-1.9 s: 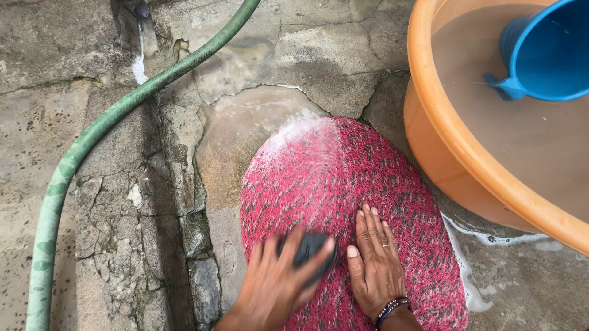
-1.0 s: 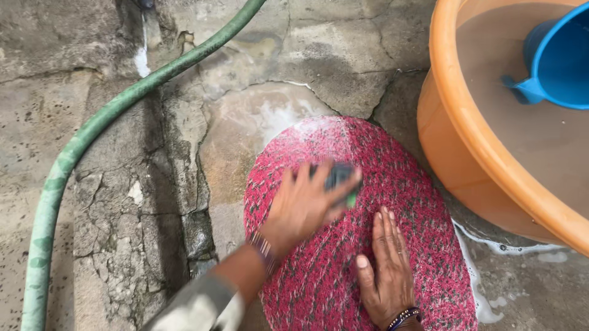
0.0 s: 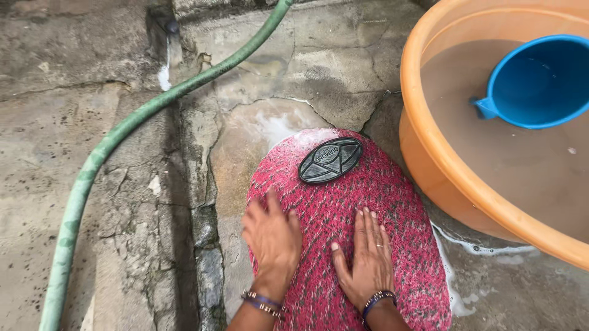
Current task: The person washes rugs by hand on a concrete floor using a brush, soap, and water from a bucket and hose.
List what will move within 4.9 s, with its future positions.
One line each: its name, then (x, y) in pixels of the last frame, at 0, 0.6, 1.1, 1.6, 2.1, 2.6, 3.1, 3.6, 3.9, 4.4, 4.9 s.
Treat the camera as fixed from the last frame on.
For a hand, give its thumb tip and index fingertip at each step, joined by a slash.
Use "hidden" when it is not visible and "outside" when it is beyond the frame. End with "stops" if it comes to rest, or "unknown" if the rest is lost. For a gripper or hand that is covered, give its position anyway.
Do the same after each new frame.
pink oval braided rug: (345, 241) (340, 255) (310, 253) stops
black scrub brush with green bristles: (330, 160) (330, 160) (330, 160) (311, 205) (349, 177) (345, 210) (341, 246) (333, 199) (365, 248) (429, 279) (429, 279)
left hand: (294, 212)/(269, 187) (244, 235)/(231, 223) (307, 244)/(285, 216) (317, 250)/(289, 221) (318, 253)/(293, 222) (322, 251)/(296, 221) (328, 254)/(296, 222) (320, 248)/(295, 218) (317, 256)/(301, 225) (369, 192)/(368, 188) (488, 156)/(503, 140)
right hand: (336, 243)/(364, 211) (330, 248)/(352, 218) (312, 228)/(313, 191) (314, 225)/(302, 183) (336, 192)/(345, 154) (340, 232)/(326, 193) (332, 261)/(316, 219) (319, 216)/(319, 178) (345, 265)/(354, 222) (385, 219)/(387, 206) (519, 146)/(512, 97)

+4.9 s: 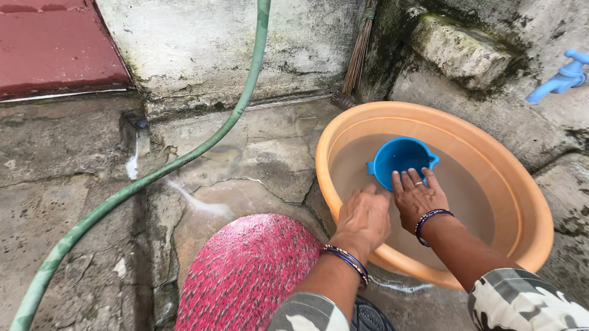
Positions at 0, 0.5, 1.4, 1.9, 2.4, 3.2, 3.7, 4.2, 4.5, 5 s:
pink oval braided rug: (258, 290) (258, 290) (258, 290) (258, 290) (258, 290) (258, 290) (258, 290) (258, 290) (258, 290) (280, 321)
black scrub brush with green bristles: (370, 318) (370, 318) (370, 318) (370, 318) (370, 318) (370, 318) (370, 318) (412, 328) (401, 321) (401, 321)
blue plastic mug: (402, 165) (397, 185) (345, 202) (285, 317) outside (398, 140) (387, 182) (444, 178) stops
left hand: (381, 212)/(389, 200) (381, 205)/(379, 196) (271, 209)/(282, 204) (285, 277)/(292, 279) outside (290, 242)/(299, 246) (294, 275)/(307, 268) (305, 268)/(328, 250) (310, 263)/(329, 252) (286, 226)/(292, 228)
right hand: (406, 201)/(394, 168) (398, 226)/(392, 212) (353, 239)/(350, 224) outside outside (390, 131)/(415, 138) (343, 239)/(336, 223) (372, 318)/(372, 296) (338, 320)/(358, 301) (336, 308)/(355, 305)

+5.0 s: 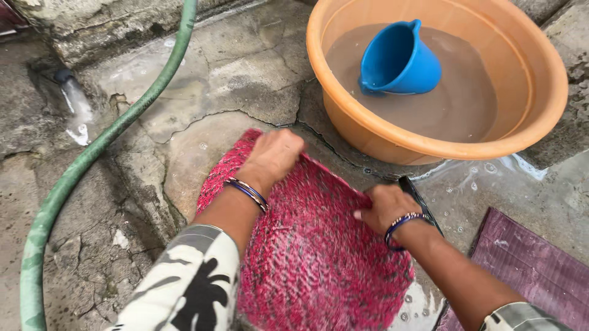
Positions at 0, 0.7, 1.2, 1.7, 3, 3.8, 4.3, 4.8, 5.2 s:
pink oval braided rug: (308, 239) (268, 143) (259, 187) (261, 196) (298, 221) (280, 221) (295, 230) (302, 226) (302, 226)
black scrub brush with green bristles: (419, 204) (419, 204) (419, 204) (419, 204) (379, 196) (337, 210) (339, 221) (257, 174) (243, 174)
left hand: (287, 151)/(293, 152) (198, 146)/(227, 133) (212, 225)/(219, 218) (292, 215)/(293, 195) (342, 221)/(347, 185) (351, 227)/(334, 186) (351, 239)/(335, 198) (275, 180)/(256, 157) (258, 181)/(243, 156)
right hand: (358, 215)/(374, 207) (331, 183)/(313, 169) (253, 252)/(263, 234) (343, 207)/(372, 203) (389, 203)/(383, 187) (362, 223)/(372, 209) (368, 221)/(370, 216) (338, 225)/(328, 195) (324, 218)/(317, 185)

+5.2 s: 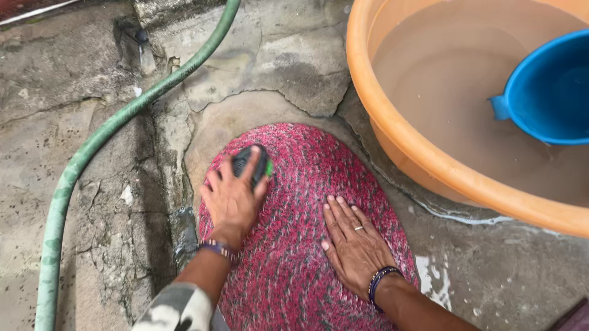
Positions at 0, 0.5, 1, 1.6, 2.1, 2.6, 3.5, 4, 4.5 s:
black scrub brush with green bristles: (250, 167) (249, 144) (238, 139) (238, 175) (228, 194) (211, 227) (301, 330) (308, 317) (289, 251)
left hand: (267, 179)/(258, 148) (270, 150)/(255, 125) (269, 147)/(256, 121) (259, 185)/(248, 155) (252, 205)/(245, 174) (241, 235)/(230, 203) outside/(337, 314) outside/(337, 303) (305, 264)/(306, 227)
right hand: (324, 241)/(327, 202) (326, 249)/(329, 209) (327, 246)/(328, 208) (328, 246)/(325, 209) (327, 257)/(314, 222) (326, 263)/(317, 229) (347, 262)/(341, 226) stops

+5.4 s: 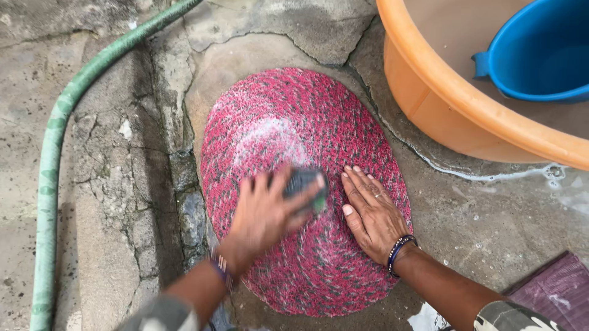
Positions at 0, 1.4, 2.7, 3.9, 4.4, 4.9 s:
black scrub brush with green bristles: (304, 189) (340, 239) (322, 255) (362, 169) (362, 163) (351, 168)
left hand: (310, 214)/(323, 183) (285, 216)/(273, 186) (283, 219)/(274, 187) stops
right hand: (347, 208)/(346, 173) (333, 264)/(323, 213) (326, 286)/(297, 263) (350, 195)/(335, 161) (350, 188)/(335, 154) (340, 193)/(323, 162)

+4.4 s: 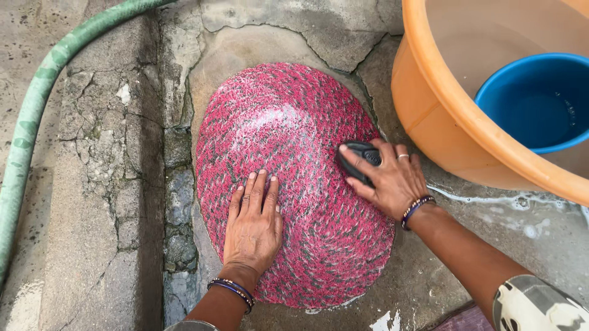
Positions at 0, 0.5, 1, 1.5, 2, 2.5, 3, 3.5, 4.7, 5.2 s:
black scrub brush with green bristles: (362, 163) (352, 166) (327, 232) (273, 119) (256, 113) (283, 132) (319, 159) (338, 171) (292, 142) (263, 85)
left hand: (276, 212)/(273, 178) (277, 212)/(272, 176) (278, 201)/(276, 167) (294, 138)/(298, 104) (268, 132)/(278, 100) (282, 159)/(301, 129) (312, 189)/(343, 160) (341, 207)/(352, 185) (302, 165)/(311, 129) (279, 106)/(279, 71)
right hand: (346, 185)/(337, 151) (337, 190)/(325, 157) (339, 196)/(330, 168) (378, 198)/(364, 174) (337, 178)/(336, 154) (340, 174)/(341, 145) (354, 171)/(359, 140) (360, 168)/(372, 134) (341, 172)/(352, 142) (329, 179)/(340, 142)

